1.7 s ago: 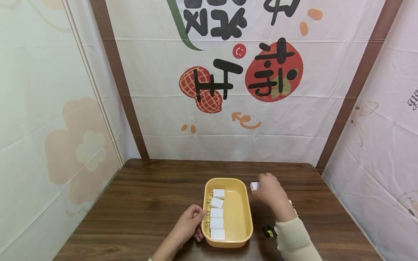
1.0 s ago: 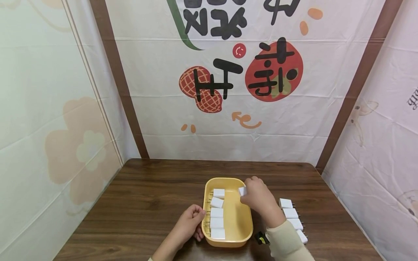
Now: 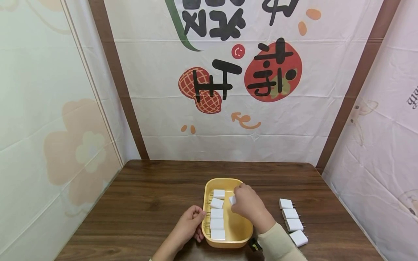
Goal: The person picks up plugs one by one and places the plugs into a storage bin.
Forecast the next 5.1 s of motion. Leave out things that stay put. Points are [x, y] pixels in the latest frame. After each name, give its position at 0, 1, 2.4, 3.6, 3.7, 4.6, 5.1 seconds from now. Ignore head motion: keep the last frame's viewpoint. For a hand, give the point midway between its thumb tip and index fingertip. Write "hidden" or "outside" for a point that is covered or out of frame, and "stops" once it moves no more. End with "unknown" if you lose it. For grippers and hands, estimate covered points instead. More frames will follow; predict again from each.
white plug charger: [233, 200] [228, 208] [228, 210] [232, 209] stops
right hand: [228, 203] [224, 210] [223, 209] [231, 203] [232, 203] [254, 215] [265, 224]

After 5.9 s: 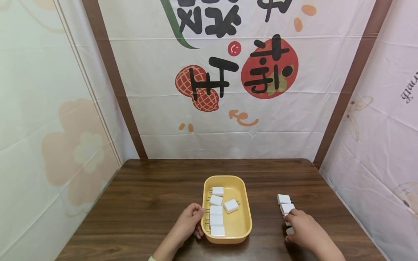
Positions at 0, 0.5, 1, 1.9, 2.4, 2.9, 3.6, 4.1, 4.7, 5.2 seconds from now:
white plug charger: [290, 231] [292, 232] [294, 234] [292, 235] [287, 232] [275, 227] [264, 219] [254, 215] [243, 212] [234, 213]
right hand: [276, 231] [280, 232] [286, 235] [283, 238] [279, 234] [268, 230] [257, 221] [248, 217] [236, 214] [229, 214]

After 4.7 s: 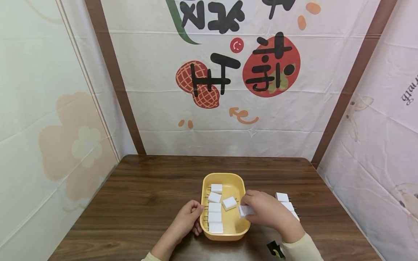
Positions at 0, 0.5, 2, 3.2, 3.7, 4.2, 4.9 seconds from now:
white plug charger: [246, 210] [237, 211] [229, 215] [228, 212] stops
right hand: [236, 212] [228, 211] [223, 217] [222, 212] [221, 212] [222, 210] [225, 208]

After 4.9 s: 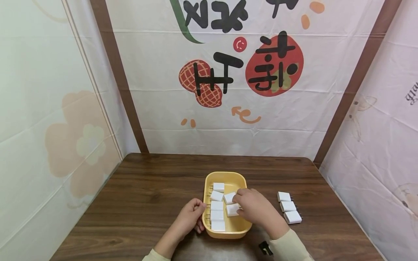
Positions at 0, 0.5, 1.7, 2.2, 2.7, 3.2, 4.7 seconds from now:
right hand: [228, 206] [232, 208] [259, 213] [268, 217] [276, 219] [280, 218] [279, 218]

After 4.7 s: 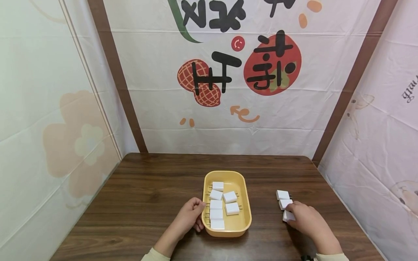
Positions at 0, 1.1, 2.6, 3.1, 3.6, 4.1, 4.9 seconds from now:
white plug charger: [289, 216] [277, 208] [252, 202] [244, 204] [236, 208] [233, 212] [231, 217]
right hand: [278, 216] [267, 208] [240, 202] [233, 204] [227, 209] [224, 212] [223, 220]

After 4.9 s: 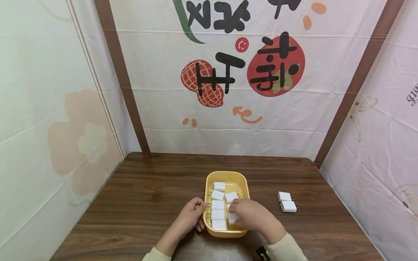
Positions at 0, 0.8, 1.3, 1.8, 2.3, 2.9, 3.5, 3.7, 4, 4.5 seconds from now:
right hand: [225, 220] [223, 218] [223, 217] [224, 216] [223, 216] [224, 215] [226, 212] [227, 210] [231, 208] [239, 206]

